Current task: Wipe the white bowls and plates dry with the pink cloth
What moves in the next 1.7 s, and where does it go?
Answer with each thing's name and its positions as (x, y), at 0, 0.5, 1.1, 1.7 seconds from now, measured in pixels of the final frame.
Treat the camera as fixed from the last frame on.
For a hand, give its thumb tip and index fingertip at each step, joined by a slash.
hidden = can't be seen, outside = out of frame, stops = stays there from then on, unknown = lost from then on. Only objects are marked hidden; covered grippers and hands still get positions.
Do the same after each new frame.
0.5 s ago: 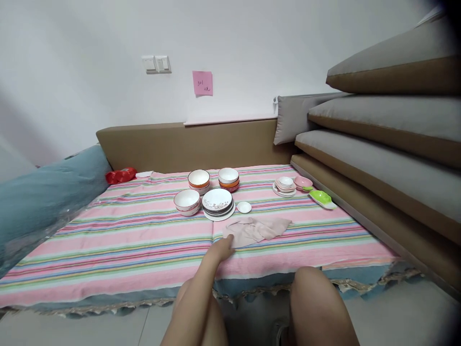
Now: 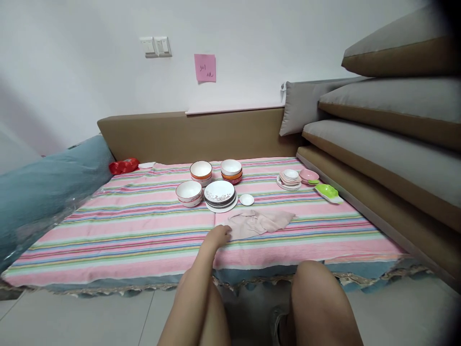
left hand: (229, 236)/(232, 231) (234, 234)/(230, 230) (241, 217)/(243, 224) (230, 209)/(226, 207)

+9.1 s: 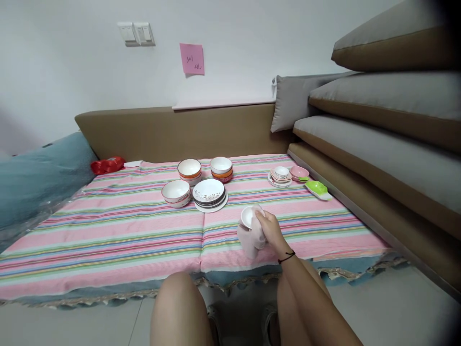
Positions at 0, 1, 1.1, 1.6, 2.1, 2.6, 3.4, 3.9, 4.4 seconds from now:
pink cloth: (251, 235) (249, 240) (252, 242) (244, 236) (242, 240) (243, 244) (247, 243) (244, 239) (246, 236)
small white dish: (249, 217) (244, 226) (246, 223) (237, 228) (234, 225) (237, 229) (240, 233) (234, 224) (237, 225)
right hand: (256, 211)/(254, 216) (252, 214)/(255, 225) (251, 214)/(252, 222) (242, 218)/(244, 225) (240, 218)/(238, 222) (239, 219)/(240, 221) (242, 220)/(242, 226) (242, 218)/(238, 217) (244, 215)/(243, 217)

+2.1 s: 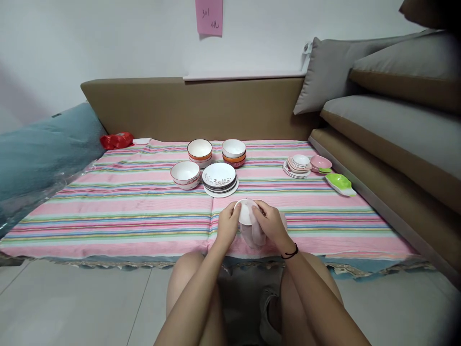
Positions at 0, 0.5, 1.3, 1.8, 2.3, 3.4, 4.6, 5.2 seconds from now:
small white dish: (246, 212) (249, 217) (252, 221) (247, 211) (250, 212) (248, 224) (245, 219) (243, 216)
left hand: (241, 204)/(245, 211) (247, 207)/(249, 215) (253, 211)/(258, 212) (241, 204)/(247, 207) (245, 208)/(251, 208) (246, 212)/(250, 220) (239, 209)/(244, 215) (235, 207)/(241, 211)

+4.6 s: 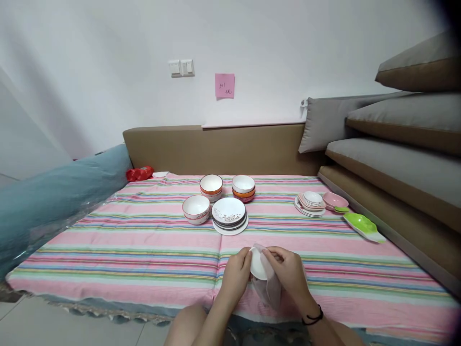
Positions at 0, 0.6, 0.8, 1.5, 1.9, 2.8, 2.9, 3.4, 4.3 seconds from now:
pink cloth: (269, 279) (268, 279) (270, 282) (268, 284) (265, 281) (267, 280) (262, 275) (260, 261) (266, 267)
small white dish: (259, 264) (257, 260) (260, 274) (260, 269) (255, 267) (254, 264) (251, 258) (256, 260) (262, 265)
left hand: (252, 251)/(258, 259) (248, 248)/(254, 254) (254, 256)/(257, 270) (254, 254)/(260, 258) (259, 259)/(262, 258) (250, 255)/(253, 245) (245, 250)/(248, 244) (248, 250)/(254, 247) (253, 254)/(261, 258)
right hand: (265, 250)/(262, 254) (265, 251)/(263, 259) (261, 255)/(258, 260) (262, 252)/(266, 264) (263, 253)/(264, 267) (257, 255)/(247, 254) (258, 256)/(246, 260) (264, 251)/(262, 248) (269, 253)/(260, 249)

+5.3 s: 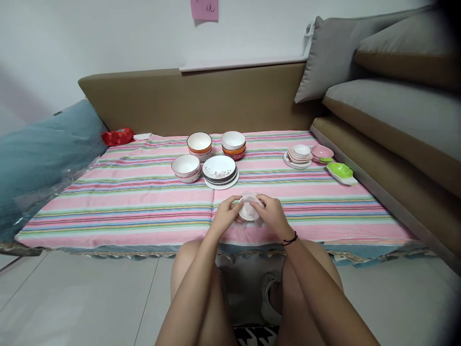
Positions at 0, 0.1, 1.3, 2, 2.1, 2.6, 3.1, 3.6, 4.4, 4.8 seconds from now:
small white dish: (249, 209) (249, 211) (250, 204) (246, 197) (247, 197) (249, 196) (249, 194) (250, 194) (248, 214) (244, 204)
left hand: (245, 201)/(246, 200) (247, 202)/(245, 204) (255, 216)/(250, 206) (250, 206)/(241, 198) (250, 205)/(243, 198) (246, 198)/(244, 191) (245, 200)/(242, 188) (246, 199)/(243, 190) (246, 200)/(249, 206) (240, 197)/(242, 200)
right hand: (252, 201)/(256, 207) (252, 201)/(256, 208) (256, 195)/(266, 208) (246, 201)/(248, 194) (247, 198)/(250, 196) (255, 193)/(264, 204) (248, 197)/(252, 189) (248, 197)/(254, 194) (249, 201)/(254, 209) (250, 196)/(252, 204)

